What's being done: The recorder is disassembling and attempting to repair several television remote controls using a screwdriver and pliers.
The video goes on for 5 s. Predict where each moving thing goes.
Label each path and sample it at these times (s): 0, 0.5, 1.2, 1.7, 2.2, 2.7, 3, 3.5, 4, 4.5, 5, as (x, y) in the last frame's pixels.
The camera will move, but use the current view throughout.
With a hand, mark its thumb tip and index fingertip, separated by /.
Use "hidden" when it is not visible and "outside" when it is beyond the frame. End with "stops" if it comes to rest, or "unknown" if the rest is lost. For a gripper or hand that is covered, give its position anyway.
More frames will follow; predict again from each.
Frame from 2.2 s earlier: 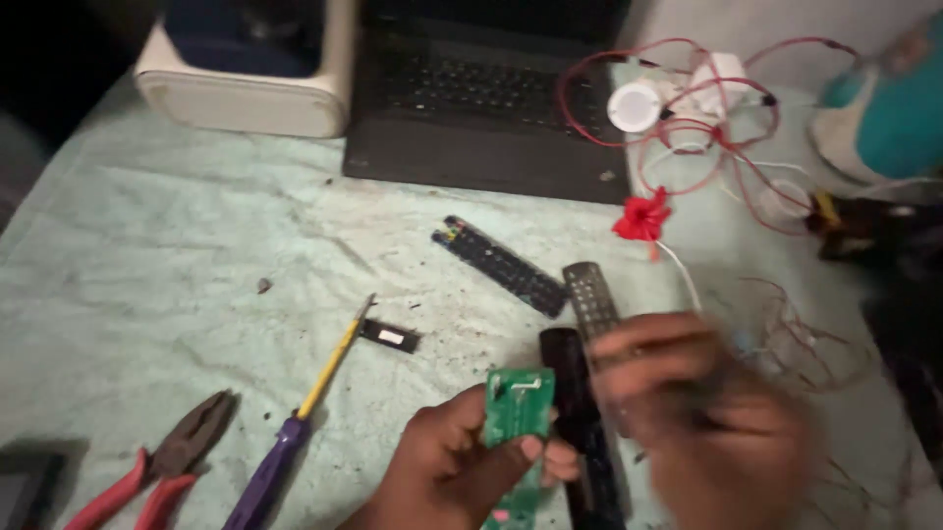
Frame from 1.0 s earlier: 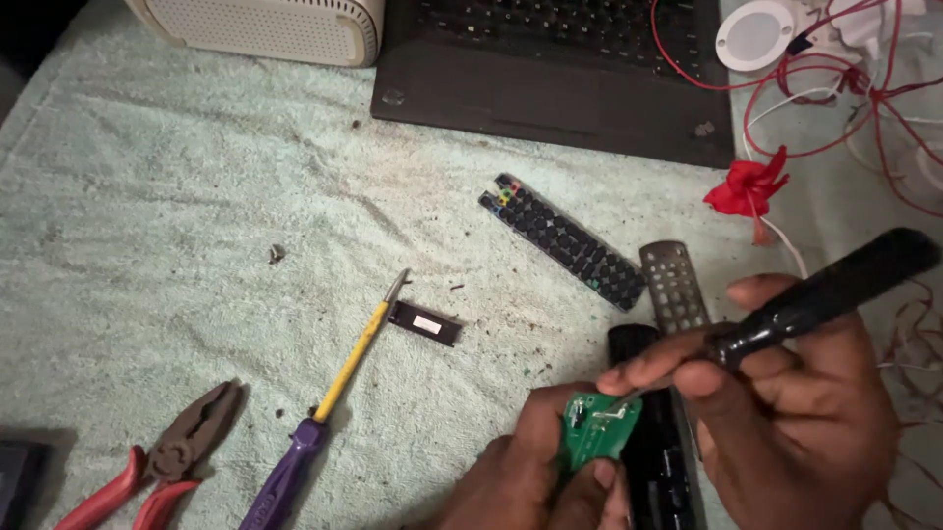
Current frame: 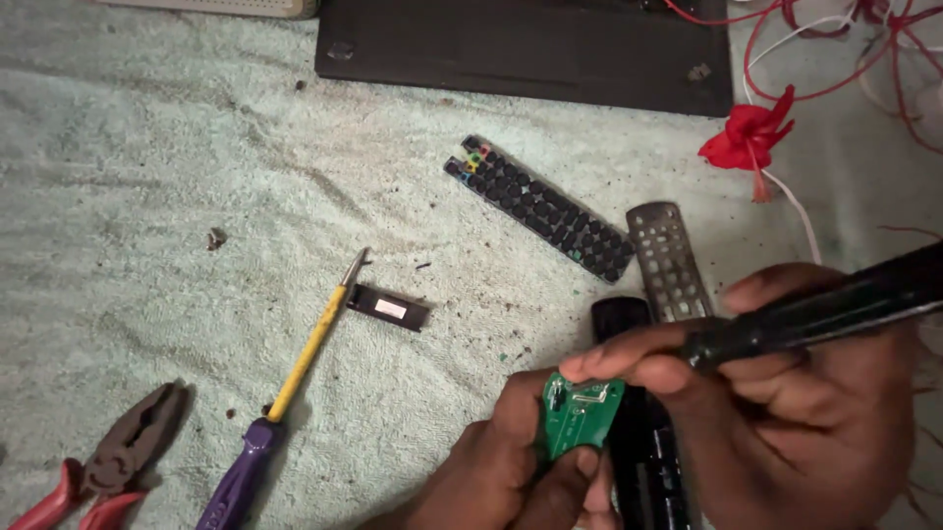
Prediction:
green circuit board: (576, 436) (569, 441) (563, 453) (565, 458) (562, 459) (560, 465) (551, 466) stops
black-handled screwdriver: (766, 330) (784, 332) (735, 346) (759, 344) (748, 331) (734, 328) (804, 323) (792, 342) (804, 349) (820, 420) (808, 466)
left hand: (583, 455)/(584, 370) (585, 453)/(586, 396) (578, 462)/(577, 386) (582, 467)/(578, 385) (582, 459)/(585, 391) (585, 463)/(588, 392) (583, 461)/(590, 395) (584, 459)/(589, 402) (579, 459)/(593, 398) (578, 463)/(592, 397) (574, 461)/(587, 404)
right hand: (670, 351)/(745, 288) (666, 342)/(745, 285) (641, 366)/(707, 310) (657, 365)/(734, 297) (653, 353)/(725, 295) (654, 364)/(714, 296) (704, 351)/(769, 281) (693, 367)/(765, 298) (697, 358)/(779, 297) (687, 395)/(794, 348) (689, 417)/(776, 400)

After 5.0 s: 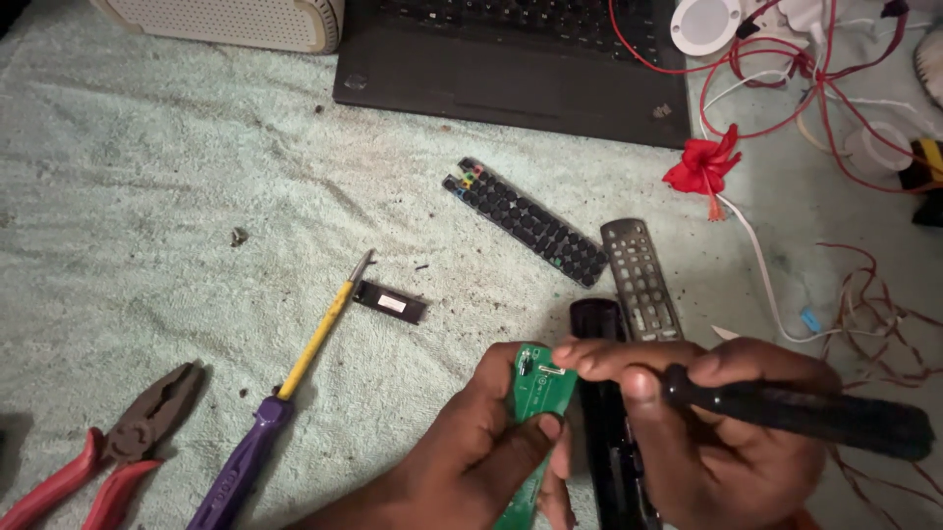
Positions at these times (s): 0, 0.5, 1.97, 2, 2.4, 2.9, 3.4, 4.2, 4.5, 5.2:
green circuit board: (533, 436) (525, 433) (522, 437) (522, 437) (524, 439) (522, 441) (517, 439) (521, 440) (520, 445) (606, 521)
black-handled screwdriver: (737, 400) (739, 455) (622, 487) (621, 487) (606, 485) (596, 485) (600, 482) (596, 488) (609, 492) (799, 432)
left hand: (554, 424)/(567, 378) (554, 418)/(560, 379) (546, 420)/(554, 384) (546, 421)/(555, 384) (547, 422)/(558, 384) (545, 422)/(555, 378) (548, 420)/(556, 383) (548, 417)/(556, 381) (549, 422)/(552, 388) outside/(620, 420)
right hand: (647, 370)/(712, 351) (640, 403)/(716, 410) (543, 451)/(574, 452) (547, 453)/(581, 456) (537, 472)/(557, 469) (541, 466)/(554, 463) (535, 477)/(552, 461) (545, 459)/(558, 467) (553, 495)/(569, 485) (707, 370)/(750, 376)

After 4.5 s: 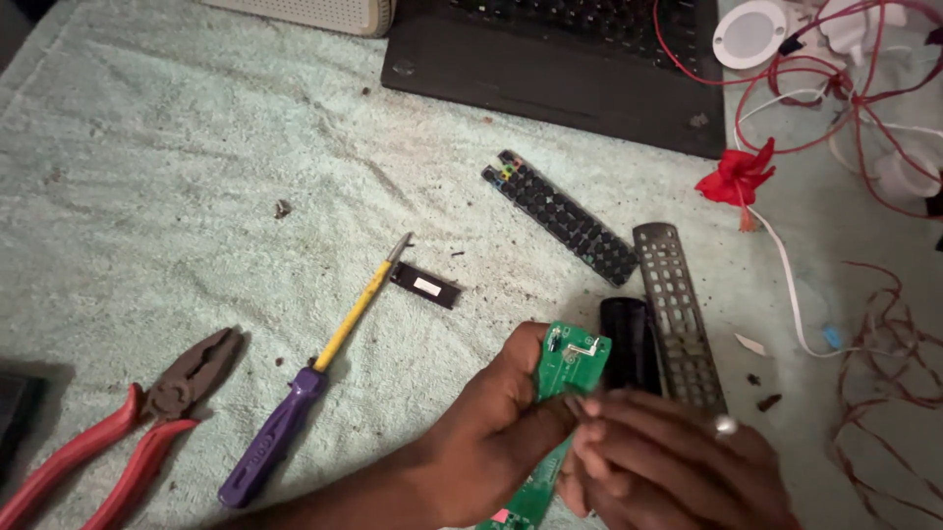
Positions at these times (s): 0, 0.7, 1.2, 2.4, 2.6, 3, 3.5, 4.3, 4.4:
green circuit board: (550, 425) outside (601, 508) (572, 370) (578, 410) (579, 406) (576, 405) (515, 398) (481, 369)
black-handled screwdriver: (637, 471) (808, 408) (777, 402) (830, 355) (773, 334) (711, 320) (738, 347) (580, 392) (622, 394)
left hand: (579, 406)/(583, 375) outside/(675, 388) outside/(603, 428) (551, 333)/(542, 298) (561, 371)/(564, 334) (563, 387)/(568, 353) (562, 386)/(563, 357) (502, 338)/(515, 308) (470, 295)/(496, 268)
right hand: (581, 472)/(599, 462) (738, 363)/(780, 369) (724, 363)/(769, 372) (752, 345)/(783, 335) (715, 349)/(728, 318) (654, 330)/(668, 303) (669, 330)/(693, 314) (610, 435)/(610, 356) (652, 424)/(663, 357)

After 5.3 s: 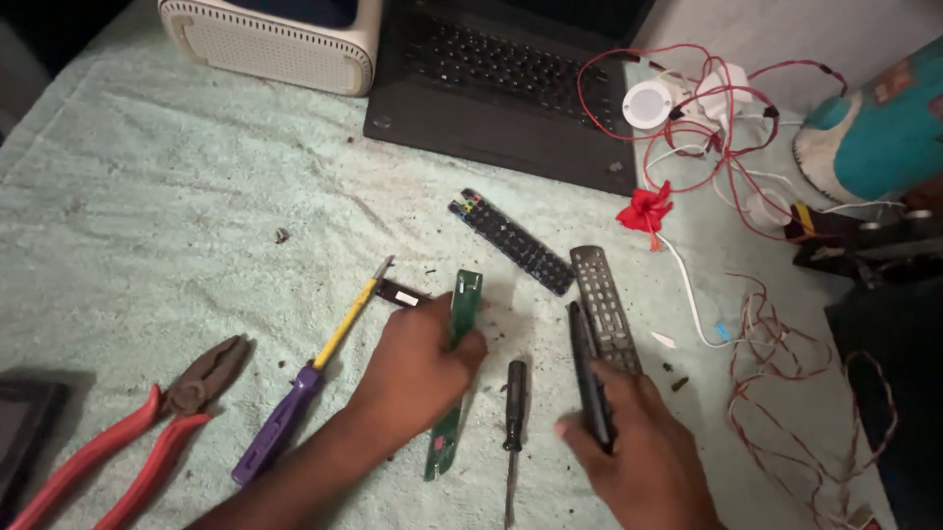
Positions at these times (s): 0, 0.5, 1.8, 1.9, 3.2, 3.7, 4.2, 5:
green circuit board: (454, 375) (458, 280) stops
black-handled screwdriver: (513, 436) (513, 436) (513, 436) (513, 436) hidden hidden (612, 494) (615, 419)
black remote back shell: (594, 395) (533, 332) (499, 342) (494, 332) (529, 370) (525, 371) (526, 378) (524, 382)
left hand: (477, 338)/(474, 330) (501, 347)/(478, 232) (491, 352)/(504, 282) (483, 346)/(491, 273) (523, 380)/(515, 312) (524, 382)/(516, 313) (528, 377)/(521, 309) (518, 383)/(526, 317)
right hand: (554, 425)/(598, 359) (534, 370)/(535, 348) (595, 359)/(585, 346) (583, 375)/(575, 356) unknown

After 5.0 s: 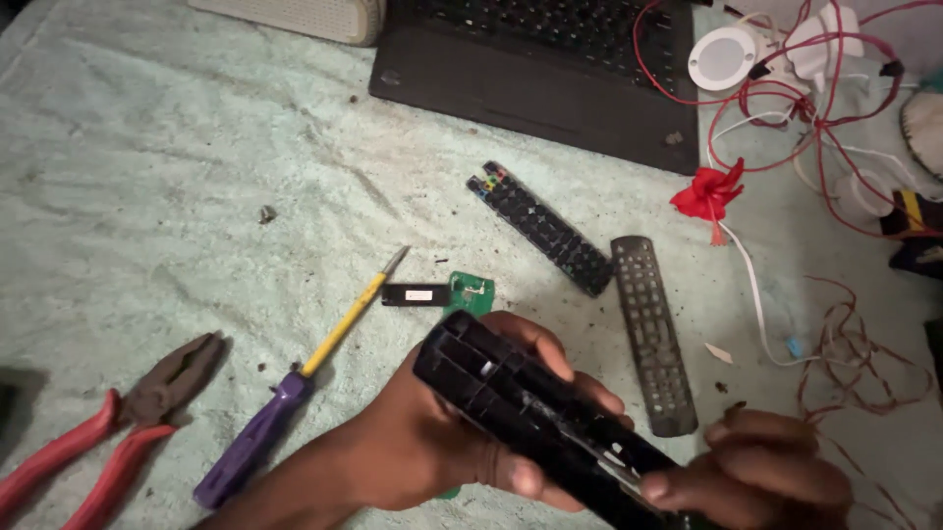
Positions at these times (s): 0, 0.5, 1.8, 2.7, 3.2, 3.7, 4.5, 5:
black-handled screwdriver: (670, 511) (644, 522) hidden hidden hidden hidden hidden hidden
black remote back shell: (548, 430) (545, 430) (542, 410) (527, 396) (548, 338) (551, 312) (553, 315) (564, 319)
left hand: (541, 484)/(558, 374) (544, 495)/(561, 378) (545, 471)/(552, 349) (533, 454)/(544, 350) (547, 392)/(541, 287) (548, 356)/(556, 276) (554, 354)/(570, 277) (555, 362)/(574, 270)
right hand: (652, 495)/(661, 479) (634, 490)/(633, 477) (645, 529)/(677, 509) (596, 502)/(620, 498) (637, 446)/(650, 430) (647, 391)/(664, 371) (641, 408)/(655, 381) (628, 407)/(649, 385)

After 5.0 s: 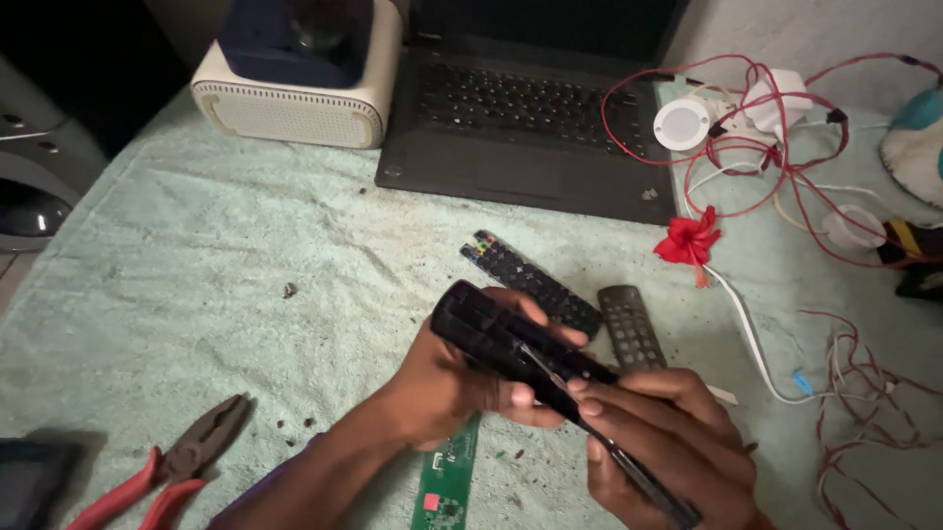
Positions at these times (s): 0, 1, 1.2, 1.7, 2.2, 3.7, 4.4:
black-handled screwdriver: (611, 446) (758, 397) (748, 399) (769, 410) (735, 474) (789, 492) (772, 477)
black remote back shell: (530, 358) (556, 390) (575, 431) (511, 349) (507, 345) (530, 380) (548, 433)
left hand: (526, 396)/(535, 315) (566, 457)/(562, 357) (554, 460)/(577, 376) (526, 399)/(541, 330) (496, 373)/(530, 314) (517, 406)/(552, 350) (553, 451)/(536, 382)
right hand: (590, 431)/(595, 404) (742, 382)/(742, 365) (726, 374)/(725, 356) (747, 398)/(747, 375) (702, 460)/(700, 442) (760, 472)/(747, 473) (727, 430)/(714, 428)

